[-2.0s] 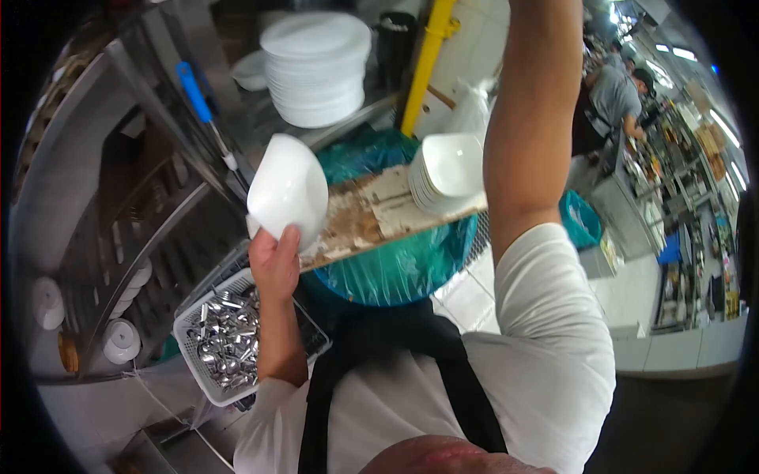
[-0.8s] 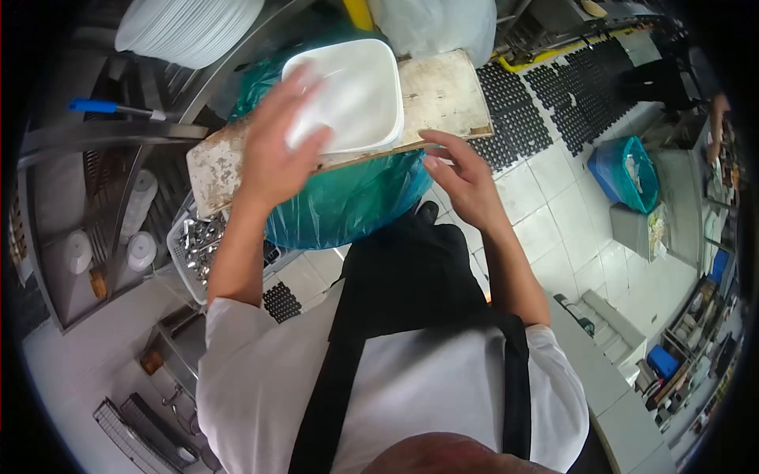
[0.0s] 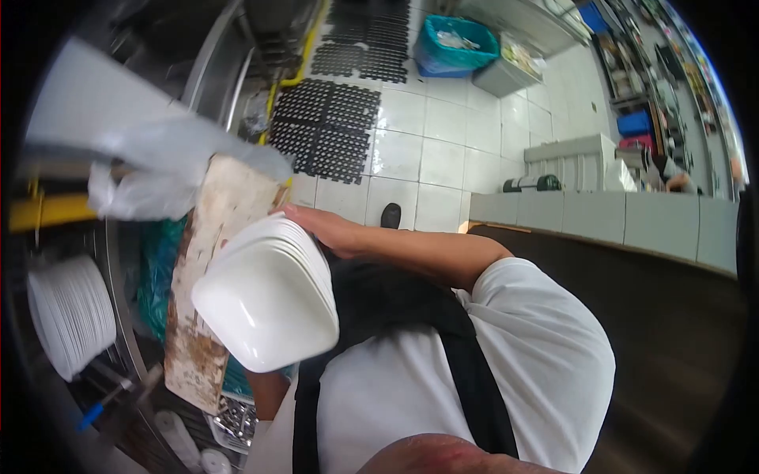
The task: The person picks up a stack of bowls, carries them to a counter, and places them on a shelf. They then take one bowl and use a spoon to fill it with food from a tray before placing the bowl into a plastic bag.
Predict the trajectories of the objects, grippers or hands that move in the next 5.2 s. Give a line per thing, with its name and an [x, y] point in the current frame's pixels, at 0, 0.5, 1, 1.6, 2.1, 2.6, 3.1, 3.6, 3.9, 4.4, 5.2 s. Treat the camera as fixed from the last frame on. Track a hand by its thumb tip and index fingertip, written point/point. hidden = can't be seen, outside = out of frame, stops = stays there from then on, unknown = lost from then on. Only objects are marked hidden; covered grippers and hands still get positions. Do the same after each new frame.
white square bowl: [263, 308] [457, 157] [536, 81] [589, 61] [606, 53] hidden hidden hidden hidden hidden hidden
stack of white square bowls: [270, 293] [437, 165] [523, 95] [576, 69] [598, 59] hidden hidden hidden hidden hidden hidden
left hand: [230, 310]/[242, 294] [431, 111]/[441, 123] [552, 74]/[554, 89] [602, 77]/[601, 86] [615, 61]/[615, 68] unknown
right hand: [287, 204]/[272, 217] [548, 166]/[509, 126] [553, 145]/[547, 143] [519, 173]/[516, 175] [595, 118]/[591, 121] [610, 108]/[606, 109] [613, 96]/[611, 98] [610, 96]/[609, 100] [613, 48]/[612, 49] [600, 71]/[599, 71] outside

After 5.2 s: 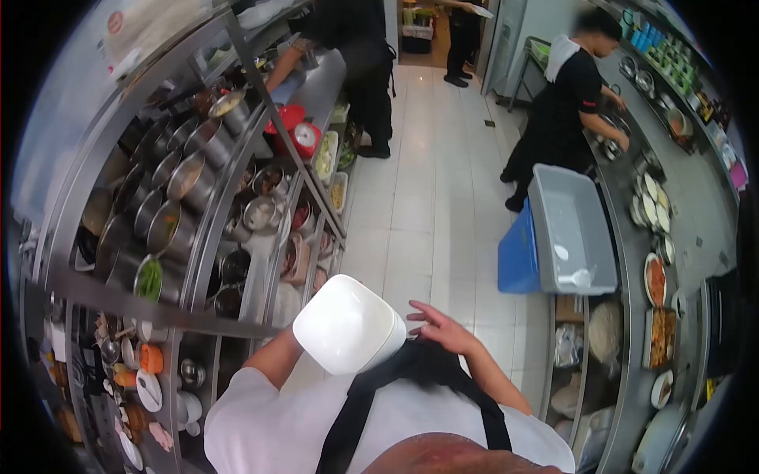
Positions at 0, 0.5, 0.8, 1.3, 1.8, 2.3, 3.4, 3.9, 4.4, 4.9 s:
white square bowl: hidden [361, 186] [360, 136] [336, 103] [307, 97] [304, 87] [231, 19] stops
stack of white square bowls: hidden [364, 195] [361, 145] [337, 108] [310, 102] [305, 92] [239, 28] stops
smaller stack of white square bowls: hidden hidden hidden hidden hidden hidden [313, 38] [307, 84] [308, 87] [309, 24]
right hand: [420, 329]/[413, 305] [397, 170]/[387, 154] [376, 110]/[369, 110] [348, 77]/[340, 88] [315, 75]/[310, 86] [314, 70]/[304, 72] [275, 10]/[268, 11] [300, 39]/[296, 40] [324, 85]/[314, 80] [318, 32]/[319, 25]

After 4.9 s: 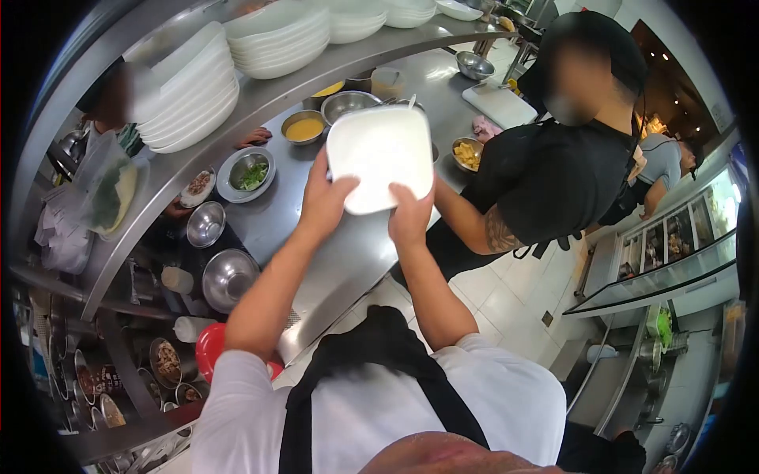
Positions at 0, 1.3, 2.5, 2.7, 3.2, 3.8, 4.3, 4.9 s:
smaller stack of white square bowls: [379, 159] [461, 11] hidden hidden hidden hidden hidden hidden
left hand: [353, 181]/[344, 145] [321, 265]/[315, 257] [310, 463]/[300, 454] outside outside outside outside outside
right hand: [395, 188]/[416, 154] [478, 12]/[480, 16] [279, 462]/[274, 463] outside outside outside outside outside

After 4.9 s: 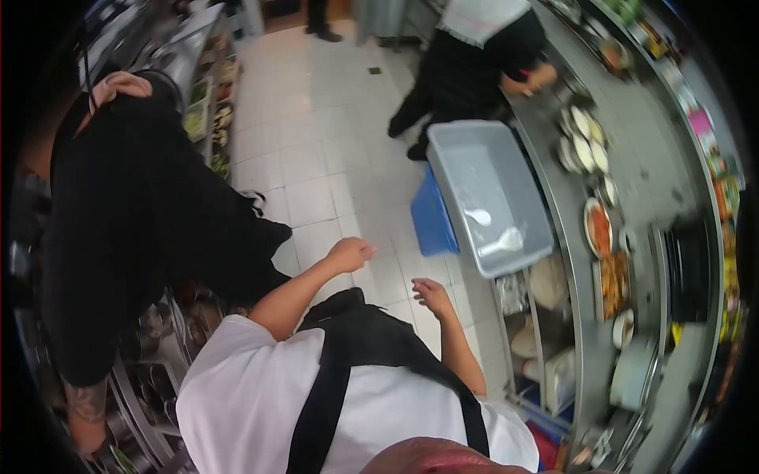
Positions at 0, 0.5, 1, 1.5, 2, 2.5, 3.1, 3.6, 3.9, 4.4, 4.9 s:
white square bowl: hidden hidden hidden hidden hidden [43, 141] [222, 94] [333, 167] [388, 232] [490, 283] [504, 364]
left hand: [372, 251]/[364, 256] [315, 64]/[315, 71] [206, 66]/[206, 68] [106, 47]/[101, 50] unknown
right hand: [416, 284]/[413, 281] [407, 166]/[404, 169] [295, 107]/[293, 111] [311, 102]/[316, 104] [256, 82]/[257, 84] [234, 92]/[236, 94] [235, 109]/[246, 116] [335, 139]/[347, 154] [402, 221]/[410, 231] [519, 300]/[516, 296] [536, 382]/[531, 372]

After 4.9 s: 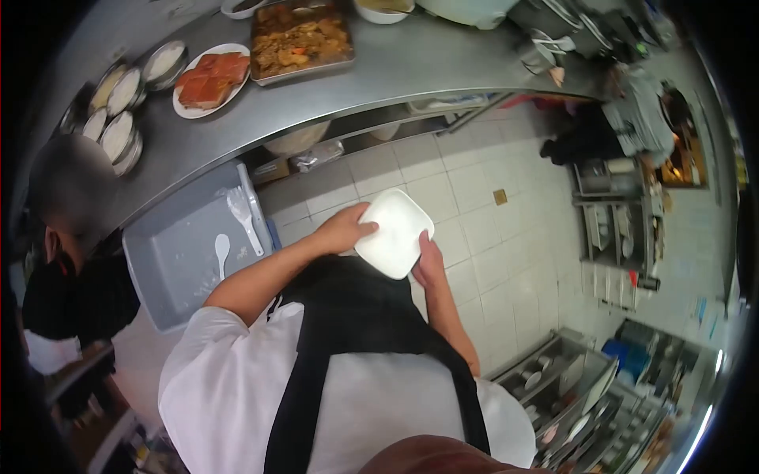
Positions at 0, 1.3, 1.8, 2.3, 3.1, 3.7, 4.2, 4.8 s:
white square bowl: [394, 233] [277, 108] [278, 95] [272, 107] [259, 103] [252, 108] stops
metal serving spoon: hidden outside outside [350, 2] [339, 6] [280, 32] [277, 17] [272, 22]
left hand: [375, 227]/[378, 215] [271, 116]/[264, 124] [269, 104]/[260, 109] [264, 117]/[256, 121] [249, 112]/[244, 117] [236, 117]/[238, 120] [235, 124]/[235, 126] [238, 117]/[237, 120]
right hand: [423, 231]/[407, 225] outside outside outside outside [285, 28]/[283, 29] [282, 13]/[282, 16] [278, 6]/[276, 15]

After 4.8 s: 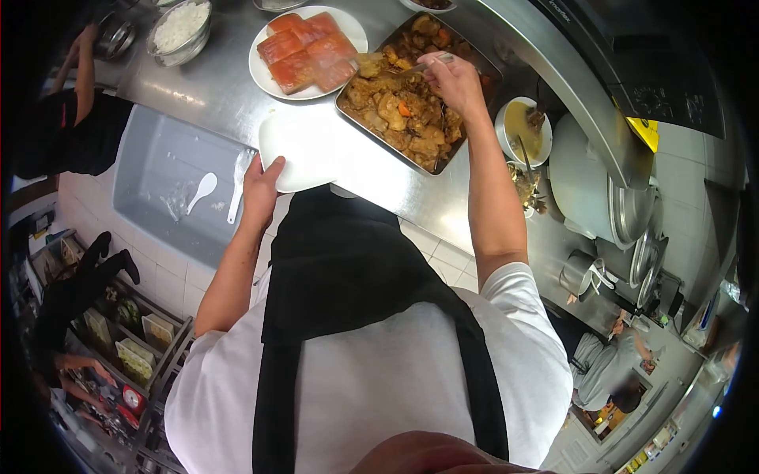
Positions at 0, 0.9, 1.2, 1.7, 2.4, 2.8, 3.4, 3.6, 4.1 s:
white square bowl: [302, 148] [328, 124] [340, 119] [330, 129] [310, 144] stops
metal serving spoon: [409, 69] [443, 90] [395, 129] [468, 67] [451, 46] [449, 47] [437, 60] [425, 65] [429, 80]
left hand: [281, 157]/[282, 148] [293, 127]/[302, 124] [300, 121]/[315, 116] [288, 133]/[303, 126] [274, 153]/[286, 145] stops
right hand: [434, 59]/[423, 63] [492, 92]/[476, 89] [428, 145]/[419, 138] [501, 85]/[492, 78] [480, 38]/[470, 40] [477, 35]/[466, 40] [469, 43]/[457, 50] [440, 53]/[432, 61] [448, 67]/[436, 74]

